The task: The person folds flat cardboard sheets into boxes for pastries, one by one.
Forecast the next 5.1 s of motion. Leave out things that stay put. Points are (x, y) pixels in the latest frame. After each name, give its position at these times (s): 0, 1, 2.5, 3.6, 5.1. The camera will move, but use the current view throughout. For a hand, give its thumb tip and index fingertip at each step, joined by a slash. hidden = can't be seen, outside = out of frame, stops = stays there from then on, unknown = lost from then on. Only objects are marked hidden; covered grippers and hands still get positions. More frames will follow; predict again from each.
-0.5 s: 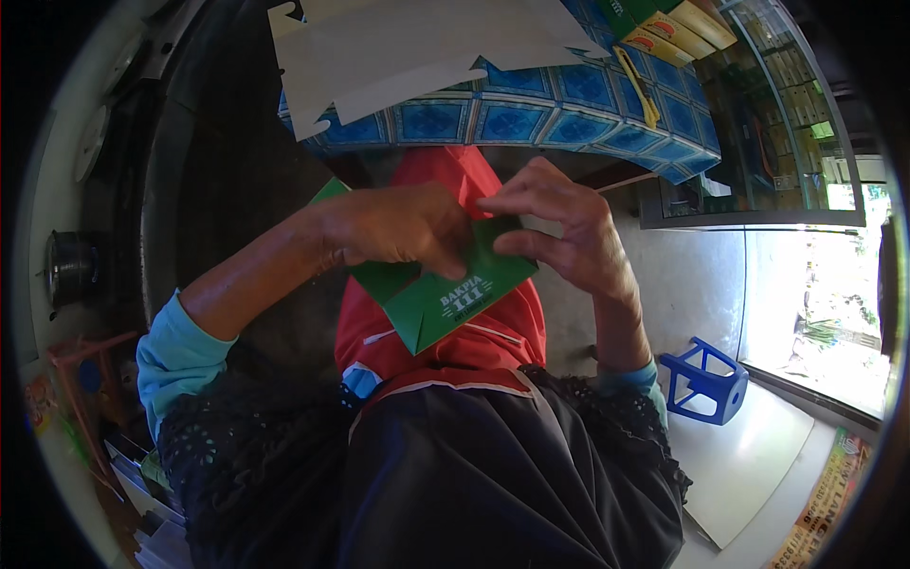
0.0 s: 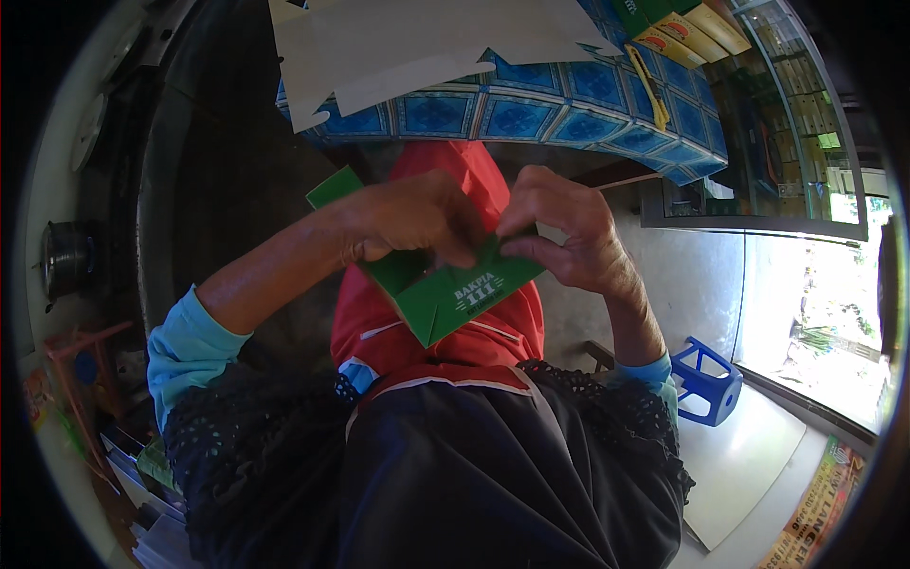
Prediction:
green and yellow pastry box: (441, 267) (430, 263) (454, 239) (475, 256) (462, 265)
left hand: (468, 270)/(482, 258) (477, 241)/(483, 236) (381, 218)/(380, 193) (404, 250)/(407, 213) (429, 296)/(413, 226)
right hand: (508, 251)/(511, 231) (530, 232)/(532, 215) (499, 237)/(492, 209) (514, 229)/(509, 218) (480, 310)/(437, 283)

